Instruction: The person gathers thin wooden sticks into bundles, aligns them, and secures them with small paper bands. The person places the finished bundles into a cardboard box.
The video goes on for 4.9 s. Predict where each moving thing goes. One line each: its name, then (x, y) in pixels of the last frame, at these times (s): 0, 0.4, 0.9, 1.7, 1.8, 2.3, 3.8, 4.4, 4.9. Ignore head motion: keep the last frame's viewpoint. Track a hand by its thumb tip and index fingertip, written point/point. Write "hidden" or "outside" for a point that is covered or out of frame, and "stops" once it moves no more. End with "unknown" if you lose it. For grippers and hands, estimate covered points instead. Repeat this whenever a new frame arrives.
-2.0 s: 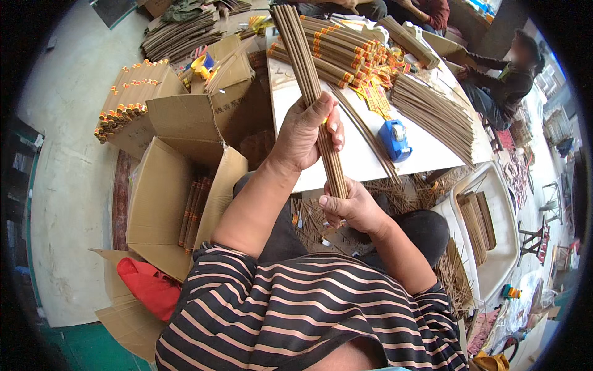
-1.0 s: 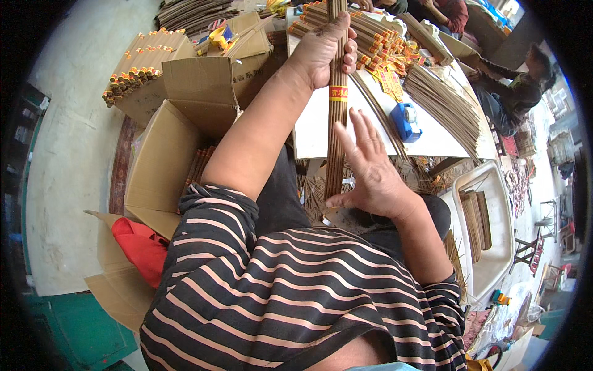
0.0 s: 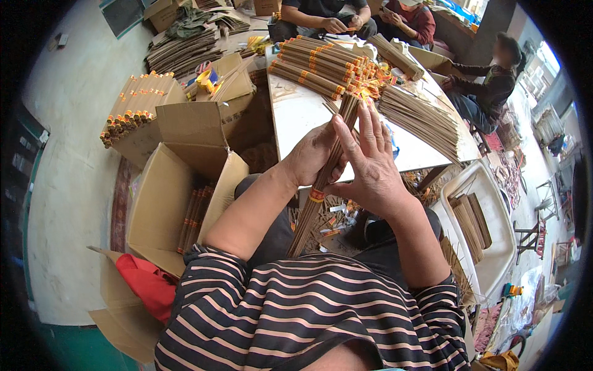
bundle of thin wooden sticks: (321, 185) (337, 158) (346, 139) (339, 113) (337, 115) (337, 116) (335, 153) (334, 152) (335, 148)
left hand: (333, 115)/(353, 143) (348, 112)/(357, 122) (367, 78)/(354, 85) (367, 79)/(354, 89) (361, 66)/(347, 77) (366, 57)/(346, 65) (350, 74)/(340, 82) (348, 79)/(345, 73) (367, 112)/(354, 119)
right hand: (331, 191)/(335, 119) (320, 180)/(330, 156) (327, 158)/(338, 158) (315, 124)/(320, 121) (312, 128)/(318, 130) (315, 125)/(319, 116) (312, 163)/(314, 165) (310, 161)/(311, 156) (315, 160)/(317, 146)

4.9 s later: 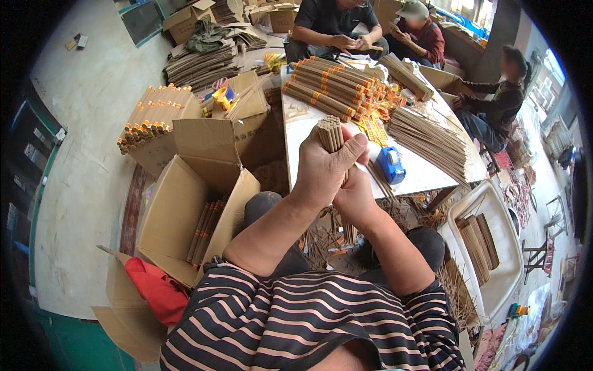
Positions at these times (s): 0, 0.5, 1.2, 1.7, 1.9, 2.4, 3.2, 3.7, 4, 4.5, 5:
bundle of thin wooden sticks: (337, 172) (304, 197) (310, 236) (305, 205) (307, 204) (309, 215) (297, 229) (289, 233) (287, 236) (289, 238) (304, 250)
red and yellow paper band: hidden hidden hidden (377, 134) (381, 136) (377, 131) (349, 198) (356, 215) (347, 231) (359, 240) (349, 229)
left hand: (365, 139)/(355, 144) (368, 166)/(356, 158) (343, 227)/(335, 226) (333, 198)/(324, 200) (335, 196)/(326, 197) (339, 203)/(330, 205) (338, 192)/(338, 187) (337, 201)/(331, 198) (344, 212)/(336, 209) (344, 217)/(339, 211) (345, 231)/(342, 223)
right hand: (319, 183)/(322, 169) (366, 165)/(368, 133) (361, 158)/(364, 161) (375, 139)/(381, 139) (386, 137)/(388, 139) (386, 140)/(400, 141) (359, 203)/(368, 205) (358, 208)/(356, 205) (344, 215)/(337, 218) (341, 218)/(336, 220) (346, 219)/(346, 226)

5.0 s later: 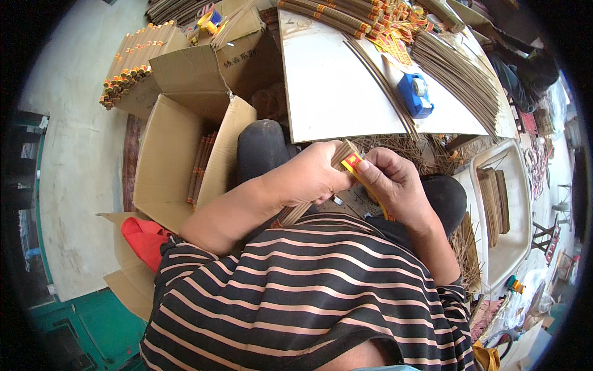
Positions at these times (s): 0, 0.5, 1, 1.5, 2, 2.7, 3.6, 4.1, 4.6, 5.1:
bundle of thin wooden sticks: (304, 201) (306, 201) (308, 201) (312, 205) (318, 201) (322, 200) (331, 220) (337, 226) (340, 224) (334, 225)
red and yellow paper band: (363, 178) (348, 158) (353, 160) (355, 166) (357, 161) (356, 158) (369, 193) (369, 194) (375, 195) (375, 202)
left hand: (358, 180)/(355, 167) (359, 180)/(356, 167) (356, 167)/(358, 173) (343, 153)/(356, 178) (348, 162)/(352, 142) (346, 162)/(355, 138) (359, 183)/(363, 162) (376, 199)/(366, 228) (377, 197)/(377, 218) (373, 195)/(378, 215)
right hand: (360, 166)/(359, 173) (352, 162)/(357, 168) (356, 166)/(361, 174) (352, 173)/(365, 180) (356, 172)/(361, 170) (360, 171)/(346, 161) (372, 204)/(366, 183) (377, 208)/(378, 193) (378, 199)/(378, 194) (378, 200)/(375, 196)

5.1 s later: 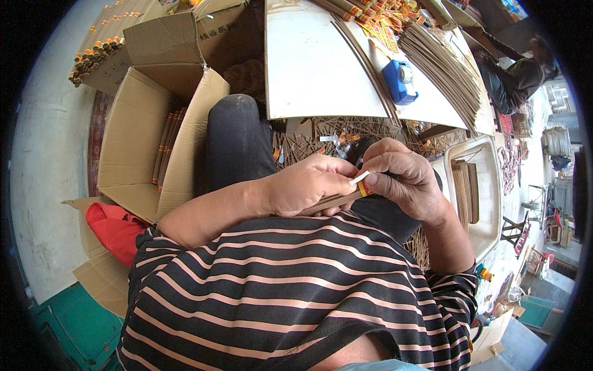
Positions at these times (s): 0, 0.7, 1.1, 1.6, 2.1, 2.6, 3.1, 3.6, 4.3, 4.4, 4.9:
bundle of thin wooden sticks: (317, 207) (318, 210) (311, 196) (304, 190) (301, 194) (297, 195) (292, 198) (308, 186) (352, 96) (358, 93) (359, 93)
red and yellow paper band: (362, 185) (364, 199) (361, 177) (352, 151) (350, 155) (349, 161) (355, 157) (361, 157) (406, 46) stops
left hand: (359, 177)/(363, 198) (362, 178)/(366, 200) (355, 159)/(353, 177) (345, 147)/(351, 157) (342, 142)/(352, 160) (342, 145)/(353, 171) (352, 163)/(350, 175) (361, 149)/(359, 167) (405, 42)/(406, 54) (405, 43)/(406, 54) (406, 47)/(405, 57)
right hand: (367, 182)/(362, 177) (372, 193)/(366, 193) (388, 162)/(380, 157) (349, 163)/(355, 168) (344, 167)/(360, 168) (345, 178)/(349, 141) (344, 177)/(357, 154) (380, 145)/(375, 134) (405, 90)/(405, 95) (404, 90)/(404, 96) (416, 100)/(413, 102)

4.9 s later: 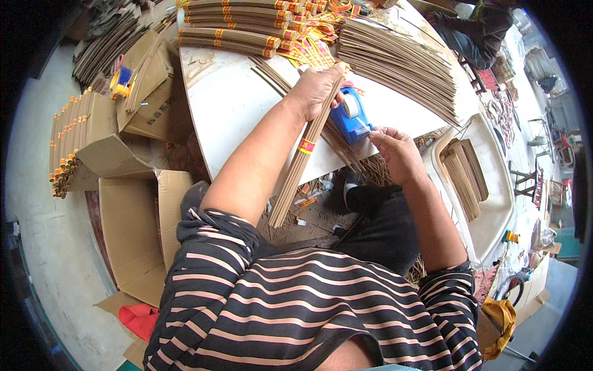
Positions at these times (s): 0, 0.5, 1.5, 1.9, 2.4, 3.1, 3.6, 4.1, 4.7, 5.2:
bundle of thin wooden sticks: (307, 146) (307, 146) (250, 270) (248, 282) (252, 286) (257, 296) (260, 302) (263, 291) (267, 293) (265, 301)
red and yellow paper band: (342, 69) (343, 69) (307, 186) (301, 202) (303, 204) (308, 223) (307, 234) (311, 224) (313, 224) (314, 238)
left hand: (342, 64)/(347, 76) (345, 64)/(348, 78) (299, 182)/(313, 193) (292, 201)/(309, 207) (292, 209)/(312, 215) (288, 217)/(313, 230) (282, 225)/(318, 241) (291, 216)/(315, 227) (293, 212)/(320, 227) (280, 220)/(321, 244)
right hand: (373, 130)/(372, 131) (367, 135)/(365, 139) (319, 207)/(325, 199) (307, 220)/(318, 216) (305, 227)/(331, 209) (308, 242)/(329, 204) (317, 243)/(320, 218) (333, 229)/(311, 187) (303, 205)/(308, 200) (322, 237)/(309, 209)

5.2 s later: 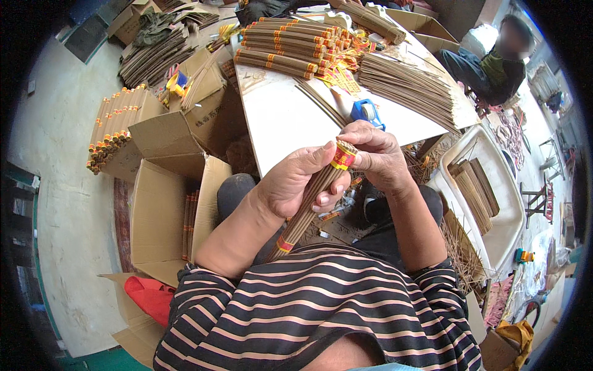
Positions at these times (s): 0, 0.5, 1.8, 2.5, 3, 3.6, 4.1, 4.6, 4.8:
bundle of thin wooden sticks: (302, 215) (273, 129) (349, 134) (283, 115) (278, 131) (285, 115) (284, 122) (284, 144) (288, 143)
red and yellow paper band: (344, 158) (253, 49) (250, 147) (284, 170) (312, 190) hidden hidden (322, 235) (326, 225)
left hand: (323, 137)/(349, 161) (280, 57)/(290, 45) (264, 125)/(283, 129) (277, 74)/(267, 74) (248, 50)/(248, 64) (298, 59)/(280, 69) (293, 60)/(281, 67) (261, 54)/(255, 72) (266, 56)/(257, 69)
right hand: (349, 161)/(341, 138) (374, 126)/(360, 120) (334, 120)/(331, 110) (276, 130)/(285, 123) (268, 149)/(280, 149) (275, 136)/(278, 132) (270, 137)/(275, 135) (269, 155)/(278, 159) (271, 151)/(284, 153)

